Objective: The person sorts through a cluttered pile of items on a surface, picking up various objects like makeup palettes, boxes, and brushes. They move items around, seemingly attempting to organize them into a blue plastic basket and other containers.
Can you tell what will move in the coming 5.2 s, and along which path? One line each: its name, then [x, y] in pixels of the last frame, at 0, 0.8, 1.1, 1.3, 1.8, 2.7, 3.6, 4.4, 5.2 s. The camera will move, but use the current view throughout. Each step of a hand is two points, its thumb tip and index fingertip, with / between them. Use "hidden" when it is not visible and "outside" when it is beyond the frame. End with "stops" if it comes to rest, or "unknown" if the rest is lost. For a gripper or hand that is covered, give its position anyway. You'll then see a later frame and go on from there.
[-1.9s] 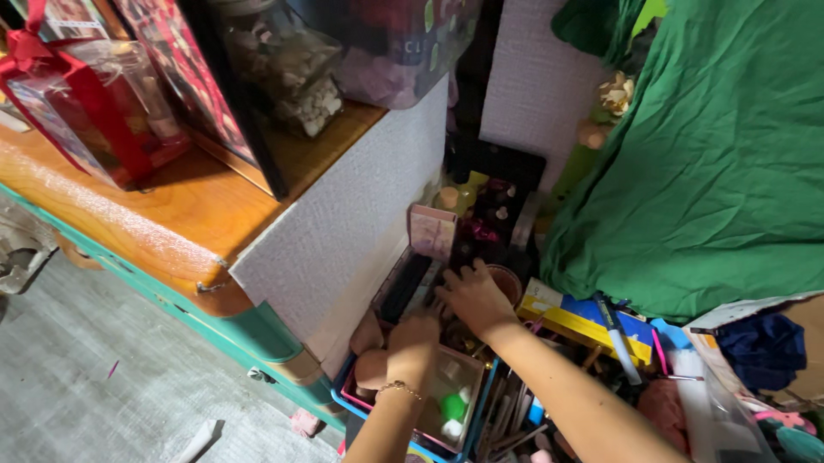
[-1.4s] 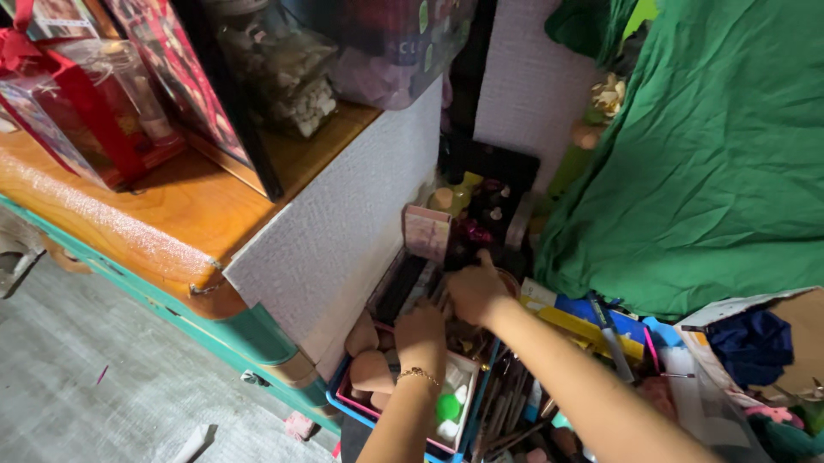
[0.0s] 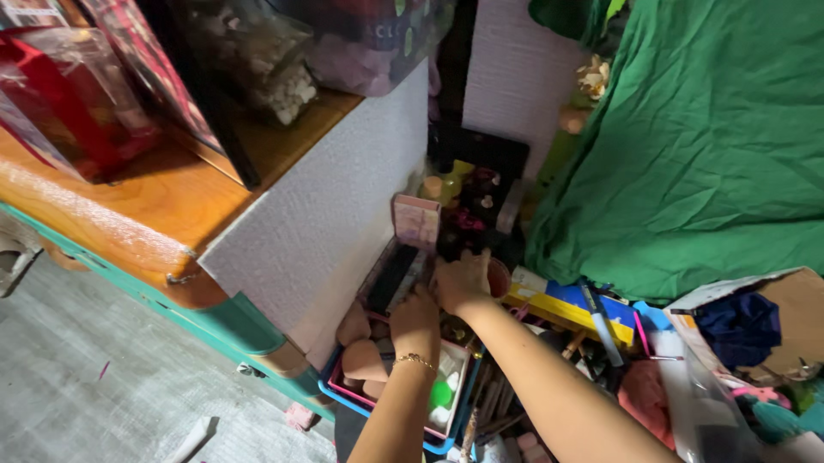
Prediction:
pale blue cosmetic tube with dark cap: [600, 324] [600, 324] hidden hidden hidden [603, 311] [532, 295] [447, 298] [456, 286]
gold-capped makeup tube: hidden hidden [480, 353] [480, 353] [480, 353] [480, 353] hidden [480, 340] [504, 310]
left hand: [428, 298]/[420, 298] [425, 303]/[418, 292] [426, 314]/[425, 295] [433, 291]/[427, 280] [445, 304]/[445, 285] [566, 402]/[565, 400] [522, 312]/[514, 294] [451, 310]/[443, 282] [455, 300]/[447, 270]
right hand: [444, 292]/[444, 267] [443, 306]/[438, 267] [504, 269]/[499, 245] [522, 295]/[520, 258] [590, 324]/[583, 302] [618, 347]/[636, 332] [537, 303]/[537, 280] [463, 340]/[464, 300] [482, 312]/[487, 301]

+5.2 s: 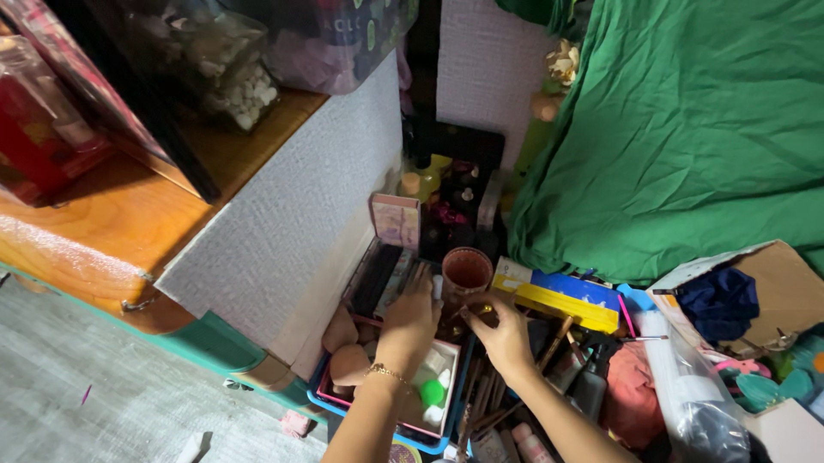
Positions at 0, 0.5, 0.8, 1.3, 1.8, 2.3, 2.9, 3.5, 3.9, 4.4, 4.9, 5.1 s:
pale blue cosmetic tube with dark cap: [438, 287] [442, 287] [436, 300] [453, 312] [450, 310] [444, 304] [463, 312] [458, 305] hidden hidden hidden hidden
slim rose-gold makeup tube: [555, 345] [555, 345] [555, 345] [555, 345] [555, 345] [555, 345] [555, 345] [555, 345] [555, 345] [555, 345] [550, 383] [548, 395]
gold-capped makeup tube: [450, 332] [450, 332] [450, 332] [440, 322] [432, 313] [436, 333] [446, 330] [443, 331] stops
gold-capped makeup tube: [487, 309] [491, 318] [474, 335] [471, 316] [458, 320] [469, 325] [457, 321] hidden hidden hidden [447, 335] [447, 335]
left hand: [438, 301]/[427, 271] [441, 301]/[434, 289] [431, 304]/[427, 295] [445, 336]/[442, 301] [438, 316]/[436, 296] [423, 315]/[422, 302] [435, 318]/[439, 300] [453, 318]/[443, 291] [451, 325]/[445, 301] [438, 314]/[431, 296] [398, 324]/[398, 311] [396, 328]/[398, 313]
right hand: [465, 311]/[470, 300] [468, 318]/[469, 306] [473, 335]/[467, 307] [460, 327]/[462, 300] [456, 331]/[455, 287] [458, 333]/[465, 314] [461, 330]/[465, 317] [474, 333]/[475, 318] [567, 331]/[561, 318] [552, 385]/[535, 363] [550, 370]/[535, 361] [555, 374]/[543, 372]

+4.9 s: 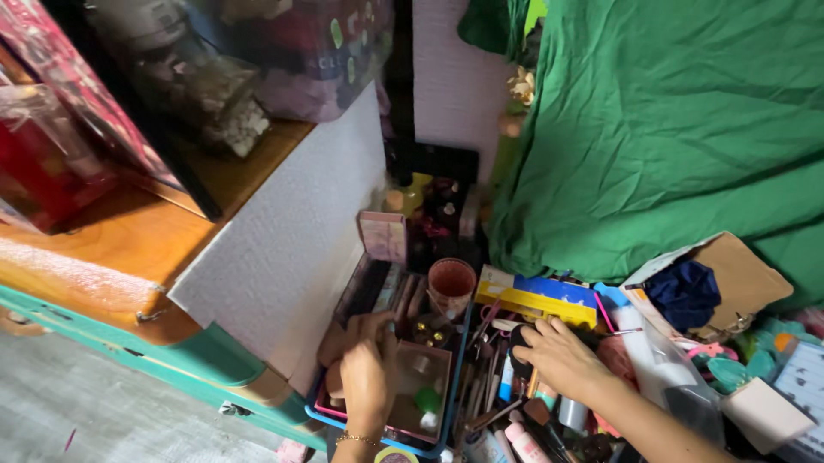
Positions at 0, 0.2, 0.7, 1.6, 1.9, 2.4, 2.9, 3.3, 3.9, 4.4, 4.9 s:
slim rose-gold makeup tube: [534, 372] [533, 382] [533, 371] [422, 288] [416, 302] [437, 298] [422, 298] [419, 296] hidden hidden hidden
gold-capped makeup tube: [421, 327] [421, 327] [421, 327] hidden hidden [425, 329] [436, 321] [424, 329] [421, 310] [411, 314] [411, 314]
left hand: [389, 328]/[389, 315] [388, 332]/[390, 317] [388, 337]/[390, 317] [400, 321]/[397, 307] [419, 325]/[414, 299] [417, 331]/[425, 305] [423, 322]/[425, 304] [407, 338]/[419, 294] [420, 328]/[415, 283] [439, 357]/[436, 345] [511, 381]/[509, 353]
right hand: [539, 367]/[524, 359] [544, 371]/[532, 369] [536, 363]/[535, 365] [494, 299]/[490, 278] [458, 357]/[463, 310] [438, 339]/[443, 304] [444, 342]/[456, 298] [453, 344]/[465, 300] [455, 335]/[450, 315] [459, 335]/[452, 328] [465, 337]/[453, 322]

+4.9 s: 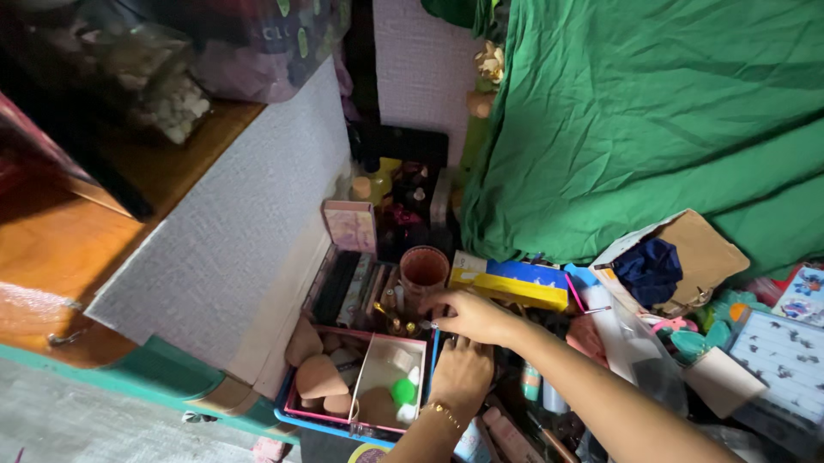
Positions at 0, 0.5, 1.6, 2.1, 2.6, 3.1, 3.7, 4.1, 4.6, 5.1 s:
white tube with blue cap: hidden hidden [424, 340] [404, 323] [408, 304] [407, 311] [412, 318] stops
left hand: [484, 366]/[481, 338] [488, 343]/[483, 313] [432, 351]/[413, 333] [414, 331]/[401, 316] [417, 312]/[394, 292] [408, 314]/[400, 300] [396, 301]/[395, 285] [442, 320]/[440, 313] [474, 373]/[476, 373] [530, 453]/[531, 443]
right hand: [437, 325]/[424, 310] [420, 319]/[412, 304] [412, 303]/[405, 292] [414, 300]/[403, 283] [427, 308]/[422, 293] [431, 328]/[425, 303] [473, 293]/[464, 287] [531, 311]/[523, 300] [558, 350]/[548, 335] [544, 367]/[534, 354]

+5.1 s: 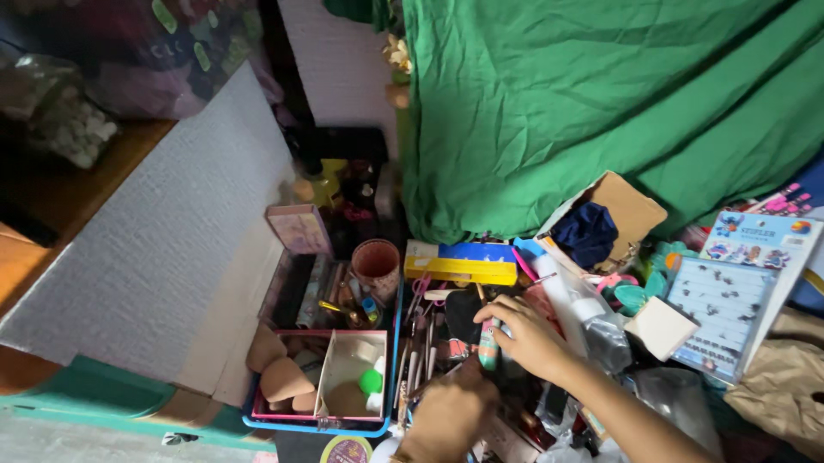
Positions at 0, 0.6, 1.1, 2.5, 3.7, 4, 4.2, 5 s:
small round clear jar: hidden [375, 358] [350, 364] hidden hidden hidden hidden hidden
left hand: [489, 412]/[489, 403] [364, 393]/[367, 397] [347, 376]/[346, 363] [364, 386]/[359, 379] [349, 355]/[346, 337] [338, 370]/[330, 355] [331, 373]/[323, 363] [343, 358]/[344, 368]
right hand: [492, 331]/[482, 320] [374, 368]/[369, 349] [375, 357]/[369, 341] [374, 375]/[359, 355] [379, 362]/[368, 337] [386, 371]/[371, 342] [383, 374]/[378, 355] [373, 389]/[372, 353]

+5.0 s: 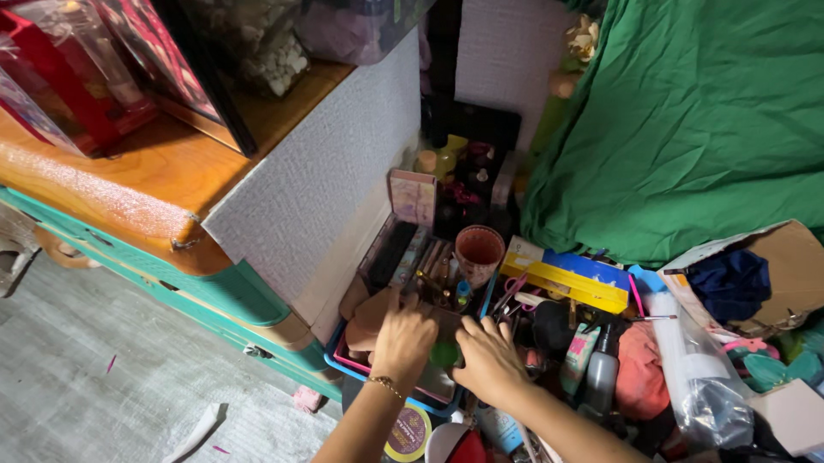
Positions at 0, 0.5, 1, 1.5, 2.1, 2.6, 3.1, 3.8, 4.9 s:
round bright green item: [444, 352] [459, 347] [466, 347] [435, 400] [409, 430] [403, 423] [403, 423] [403, 423] hidden
bunch of makeup pencils and brushes: hidden hidden hidden [491, 347] [491, 347] [491, 347] [491, 347] [491, 347] [507, 360]
left hand: [429, 332]/[425, 341] [422, 353]/[428, 332] [448, 381]/[450, 333] [437, 428]/[431, 385] [417, 458]/[403, 404] [505, 430]/[505, 416] [480, 350]/[479, 345] [487, 356]/[487, 354] [504, 332]/[495, 327]
right hand: [454, 371]/[460, 336] [466, 367]/[466, 335] [476, 364]/[479, 336] [491, 400]/[492, 384] [530, 364]/[524, 348] [555, 404]/[560, 397] [548, 385]/[547, 385] [514, 336]/[512, 350] [529, 367]/[517, 361]

